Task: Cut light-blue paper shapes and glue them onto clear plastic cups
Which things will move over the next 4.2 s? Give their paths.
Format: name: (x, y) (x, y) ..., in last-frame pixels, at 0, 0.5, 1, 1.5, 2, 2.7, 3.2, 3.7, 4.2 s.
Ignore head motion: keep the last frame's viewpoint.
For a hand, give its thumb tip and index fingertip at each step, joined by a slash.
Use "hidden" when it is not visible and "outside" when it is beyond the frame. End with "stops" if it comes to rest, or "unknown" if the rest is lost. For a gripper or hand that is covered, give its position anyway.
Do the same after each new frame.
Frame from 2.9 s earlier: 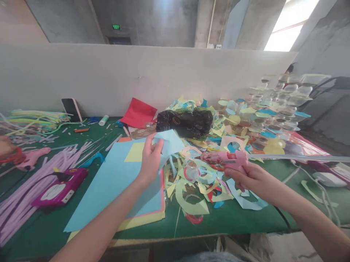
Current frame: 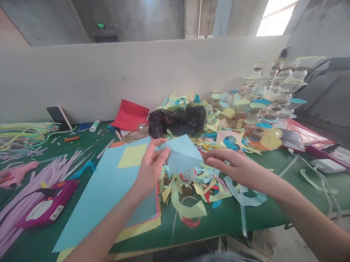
small light-blue paper piece: (182, 154) (186, 158) (188, 160) (188, 160) (184, 161) (187, 161) (185, 163) (184, 166) (178, 168)
left hand: (168, 147)/(167, 144) (172, 152)/(172, 150) (174, 157)/(175, 155) (174, 155)/(174, 155) (174, 155)/(174, 154) (173, 160)/(178, 149) (176, 173)/(183, 152) (173, 169)/(180, 152) (163, 160)/(169, 146)
right hand: (208, 159)/(205, 164) (198, 153)/(214, 161) (198, 156)/(210, 166) (207, 145)/(204, 147) (194, 156)/(184, 150) (200, 153)/(189, 144) (195, 162)/(183, 145) (189, 178)/(180, 149) (182, 191)/(171, 158)

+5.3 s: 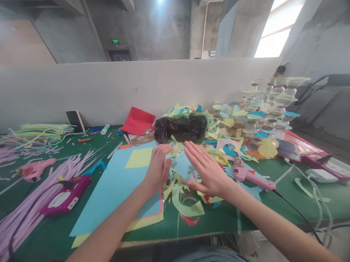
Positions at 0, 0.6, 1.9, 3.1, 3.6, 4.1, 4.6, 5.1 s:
small light-blue paper piece: (183, 165) (181, 166) (186, 163) (173, 148) (167, 146) (167, 145) (168, 145) (172, 147)
red and yellow scissors: (215, 155) (215, 155) (205, 159) (208, 158) (205, 148) (204, 152) (203, 157) (203, 162)
left hand: (169, 159)/(175, 151) (164, 153)/(169, 147) (180, 156)/(178, 156) (172, 150)/(173, 145) (169, 148)/(170, 147) (166, 148)/(165, 149) (169, 149)/(169, 149) (174, 151)/(171, 143)
right hand: (183, 185)/(180, 151) (182, 186)/(177, 155) (209, 155)/(210, 157) (208, 158)/(210, 158) (198, 154)/(204, 154) unknown

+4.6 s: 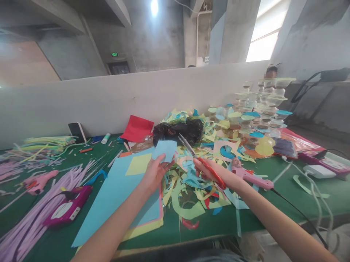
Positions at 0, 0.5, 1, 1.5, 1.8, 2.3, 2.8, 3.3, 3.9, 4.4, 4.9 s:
small light-blue paper piece: (165, 151) (170, 153) (170, 153) (169, 153) (172, 156) (171, 154) stops
left hand: (166, 154)/(167, 154) (171, 156)/(169, 149) (172, 157)/(173, 151) (170, 157)/(172, 153) (175, 159)/(174, 158) (172, 158)/(173, 160) (170, 157)/(171, 159) (173, 159)/(171, 164) (173, 158)/(173, 159) stops
right hand: (192, 162)/(198, 174) (190, 168)/(203, 180) (189, 169)/(210, 183) (190, 172)/(202, 179) (190, 171)/(201, 177) (190, 169)/(204, 179) (191, 174)/(202, 175) (192, 170)/(204, 176) (191, 173)/(204, 176) (190, 173)/(202, 176) (190, 170)/(208, 179)

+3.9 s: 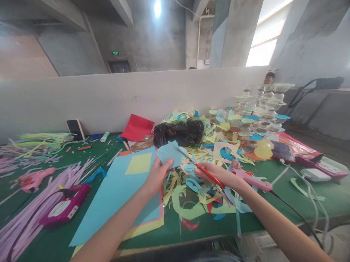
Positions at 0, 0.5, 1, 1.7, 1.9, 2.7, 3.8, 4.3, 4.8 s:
left hand: (175, 158)/(174, 159) (176, 159)/(174, 159) (175, 158)/(174, 158) (172, 156)/(170, 150) (174, 157)/(172, 151) (172, 156)/(171, 149) (174, 158)/(173, 155) (170, 156)/(171, 153) (171, 156)/(169, 161)

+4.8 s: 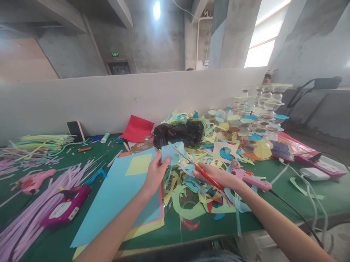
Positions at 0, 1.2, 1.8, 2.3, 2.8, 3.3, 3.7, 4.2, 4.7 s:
left hand: (171, 157)/(169, 161) (174, 158)/(172, 152) (175, 159)/(171, 153) (171, 157)/(170, 150) (173, 157)/(173, 151) (172, 157)/(167, 150) (172, 158)/(173, 153) stops

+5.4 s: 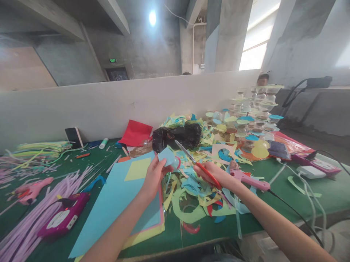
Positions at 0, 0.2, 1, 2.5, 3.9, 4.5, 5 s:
left hand: (167, 159)/(168, 158) (163, 157)/(162, 159) (162, 158)/(163, 157) (168, 159)/(167, 156) (173, 164)/(170, 154) (171, 162)/(171, 159) (164, 158)/(164, 154)
right hand: (190, 169)/(204, 178) (190, 172)/(203, 179) (190, 173)/(202, 180) (189, 180)/(200, 180) (190, 176)/(200, 175) stops

